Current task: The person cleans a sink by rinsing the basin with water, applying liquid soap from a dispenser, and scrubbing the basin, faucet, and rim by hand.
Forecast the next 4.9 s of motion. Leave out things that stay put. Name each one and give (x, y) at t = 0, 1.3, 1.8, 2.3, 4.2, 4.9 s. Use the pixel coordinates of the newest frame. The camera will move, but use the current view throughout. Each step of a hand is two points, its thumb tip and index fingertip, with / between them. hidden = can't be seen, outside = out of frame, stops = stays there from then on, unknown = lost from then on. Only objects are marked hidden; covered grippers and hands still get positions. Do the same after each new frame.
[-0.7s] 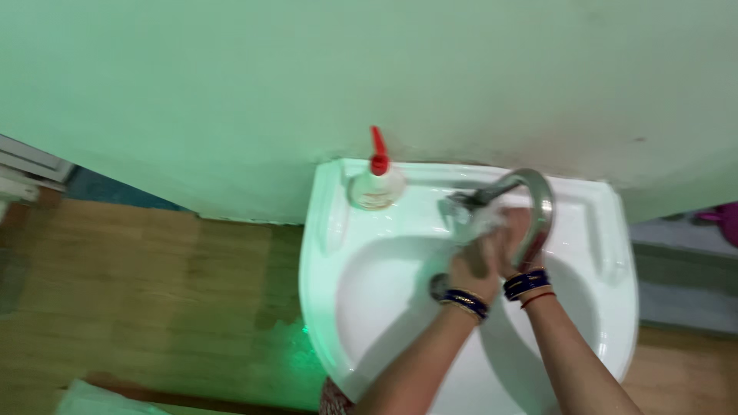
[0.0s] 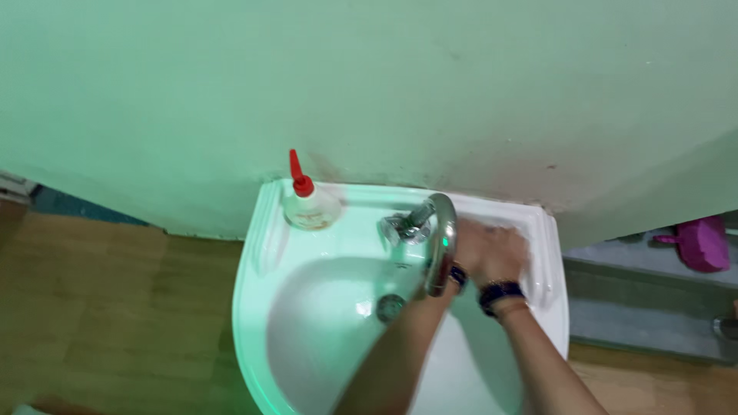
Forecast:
small white cleaning cloth: hidden (491, 244) (482, 219) (483, 261) (404, 259) (361, 387)
left hand: (480, 230)/(476, 222) (479, 236)/(474, 237) (475, 232)/(472, 233) (477, 243)/(473, 243) (392, 265)/(403, 255) (357, 376)/(367, 366)
right hand: (470, 242)/(475, 234) (488, 241)/(493, 242) (488, 231)/(491, 229) (489, 249)/(493, 250) (417, 273)/(399, 267) (365, 382)/(356, 358)

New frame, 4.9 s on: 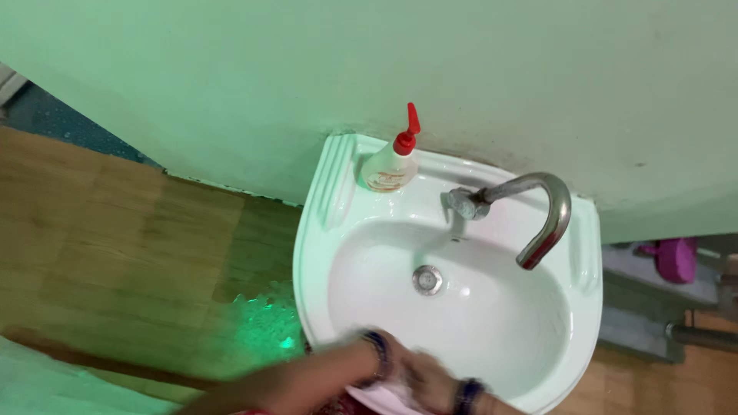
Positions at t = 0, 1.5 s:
small white cleaning cloth: (402, 376) (371, 248)
left hand: (399, 365)/(405, 356) (382, 279)/(384, 276)
right hand: (410, 371)/(399, 347) (375, 273)/(378, 265)

